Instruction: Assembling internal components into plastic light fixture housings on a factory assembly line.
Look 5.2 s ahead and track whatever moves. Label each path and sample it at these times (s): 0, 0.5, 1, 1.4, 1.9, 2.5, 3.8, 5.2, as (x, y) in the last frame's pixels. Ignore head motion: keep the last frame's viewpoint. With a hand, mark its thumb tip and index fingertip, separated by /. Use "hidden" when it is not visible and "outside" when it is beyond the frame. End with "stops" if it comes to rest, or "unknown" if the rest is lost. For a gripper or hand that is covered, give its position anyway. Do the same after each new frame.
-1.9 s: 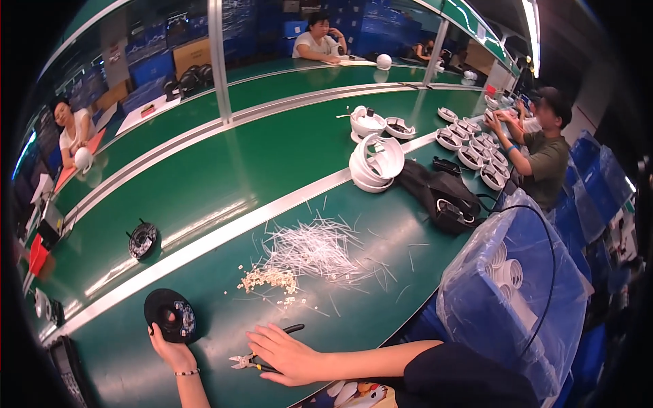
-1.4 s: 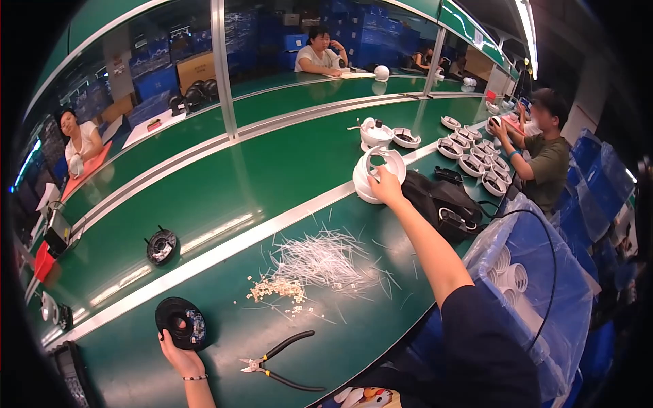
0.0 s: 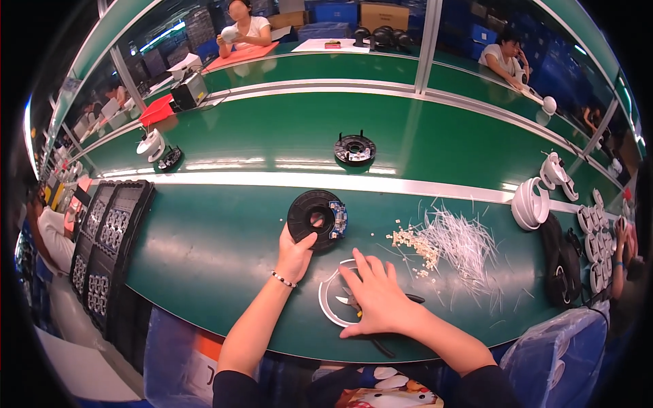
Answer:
black round base with circuit board: (317, 220) (385, 226) (393, 255) (391, 260) (384, 263) (401, 242) (432, 152) (432, 152)
white plastic housing ring: (349, 294) (417, 240) (397, 257) (390, 263) (385, 265) (399, 239) (433, 152) (433, 152)
black round base with circuit board: (355, 150) (355, 150) (355, 150) (355, 150) (355, 150) (355, 150) (447, 166) (329, 212)
white plastic housing ring: (534, 202) (534, 202) (534, 202) (534, 202) (534, 202) (534, 202) (546, 200) (376, 291)
left hand: (317, 234)/(310, 209) (378, 249)/(354, 205) (356, 232)/(388, 237) (350, 237)/(389, 238) (349, 240)/(392, 244) (346, 225)/(371, 218) (437, 158)/(434, 146) (321, 221)/(306, 212)
right hand: (348, 330)/(345, 266) (392, 275)/(431, 217) (377, 304)/(419, 224) (372, 308)/(406, 233) (372, 309)/(403, 232) (401, 278)/(439, 225) (545, 218)/(546, 217) (372, 326)/(373, 260)

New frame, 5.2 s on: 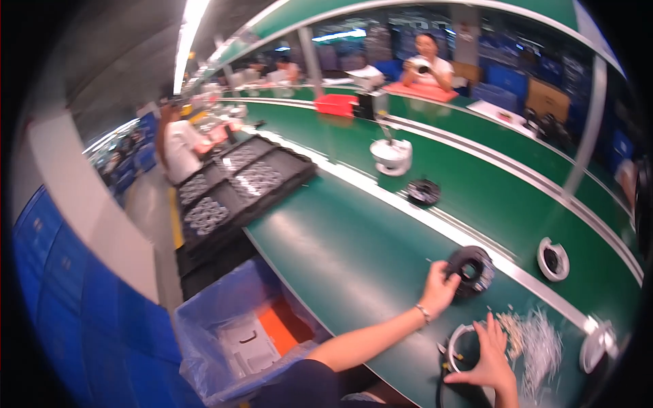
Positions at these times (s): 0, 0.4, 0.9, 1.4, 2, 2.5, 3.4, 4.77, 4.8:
black round base with circuit board: (469, 271) (469, 269) (492, 321) (488, 329) (481, 334) (469, 324) (511, 251) (577, 264) (577, 264)
white plastic housing ring: (469, 350) (503, 328) (504, 324) (492, 331) (479, 336) (469, 326) (513, 252) (577, 265) (577, 265)
black round base with circuit board: (422, 193) (422, 193) (422, 193) (422, 193) (422, 193) (422, 193) (422, 193) (449, 289) (450, 288)
left hand: (453, 275)/(444, 262) (455, 287)/(449, 263) (463, 296)/(486, 314) (467, 304)/(486, 312) (479, 308)/(495, 323) (470, 312)/(488, 313) (432, 259)/(452, 271) (433, 261)/(451, 265) (432, 263)/(450, 264)
right hand: (445, 378)/(477, 325) (474, 356)/(521, 306) (461, 353)/(522, 313) (447, 364)/(511, 314) (454, 370)/(504, 308) (449, 350)/(500, 308) (511, 274)/(510, 264) (494, 304)/(505, 288) (522, 295)/(536, 281)

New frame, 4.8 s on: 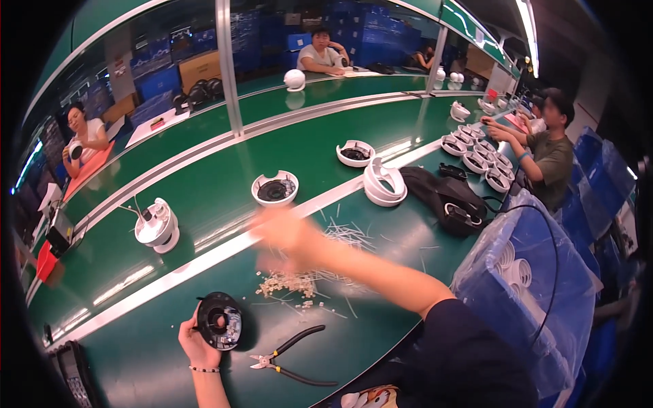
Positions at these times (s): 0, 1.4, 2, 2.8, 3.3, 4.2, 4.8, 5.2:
black round base with circuit board: (219, 321) (206, 305) (222, 309) (225, 339) (217, 339) (182, 274) (202, 231) (202, 231)
white plastic housing ring: (385, 182) (261, 346) (219, 308) (226, 340) (219, 341) (184, 277) (202, 231) (202, 231)
left hand: (192, 317)/(204, 299) (202, 316)/(194, 292) (218, 328)/(221, 300) (179, 327)/(224, 305) (192, 339)/(213, 309) (174, 314)/(209, 299) (181, 311)/(208, 298) (180, 315)/(203, 302)
right hand: (270, 255)/(265, 236) (288, 370)/(245, 323) (236, 342)/(229, 261) (254, 370)/(204, 304) (245, 370)/(204, 303) (203, 281)/(183, 272) (243, 339)/(225, 301) (327, 380)/(279, 349)

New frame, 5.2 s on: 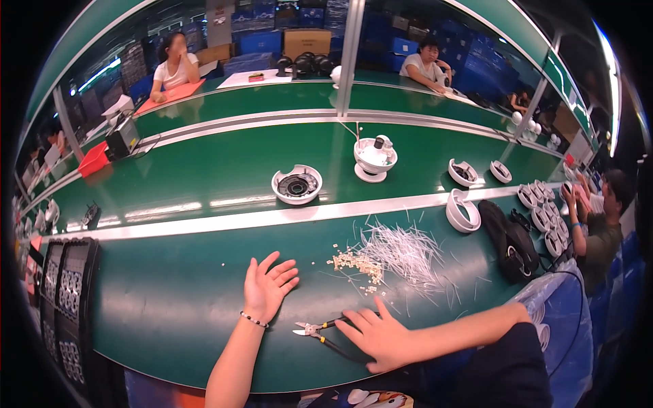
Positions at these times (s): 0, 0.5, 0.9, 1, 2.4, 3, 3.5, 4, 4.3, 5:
white plastic housing ring: (463, 211) (463, 211) (463, 211) (463, 211) (463, 211) (463, 211) (463, 211) (453, 208) (450, 207) (329, 314)
black and yellow cutting pliers: (324, 333) (354, 193) (385, 142) (384, 142) (364, 250) (317, 344) (294, 346) stops
left hand: (251, 255)/(277, 252) (231, 260)/(255, 257) (231, 263)/(253, 260) (231, 263)/(253, 260) (240, 257)/(260, 255) (248, 255)/(265, 252) (256, 252)/(271, 250) (261, 250)/(276, 248) (249, 257)/(266, 255) (181, 240)/(185, 235)
right hand: (369, 363)/(342, 320) (379, 209)/(372, 192) (401, 142)/(395, 130) (402, 146)/(395, 131) (362, 275)/(347, 267) (338, 355)/(321, 320) (313, 354)/(300, 320) unknown

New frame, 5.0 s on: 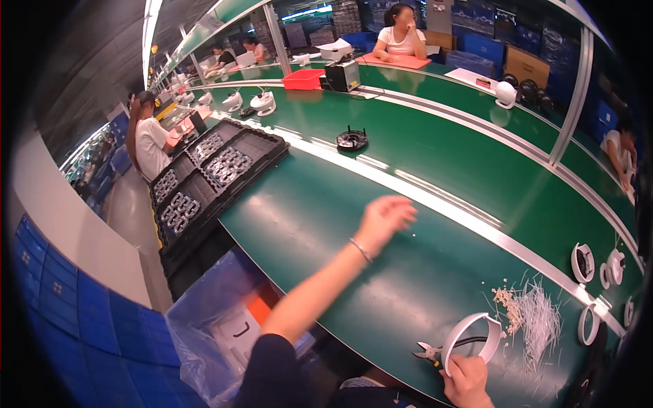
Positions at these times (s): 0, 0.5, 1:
left hand: (403, 207)/(405, 204) (223, 174)/(222, 172) (220, 184)/(217, 182)

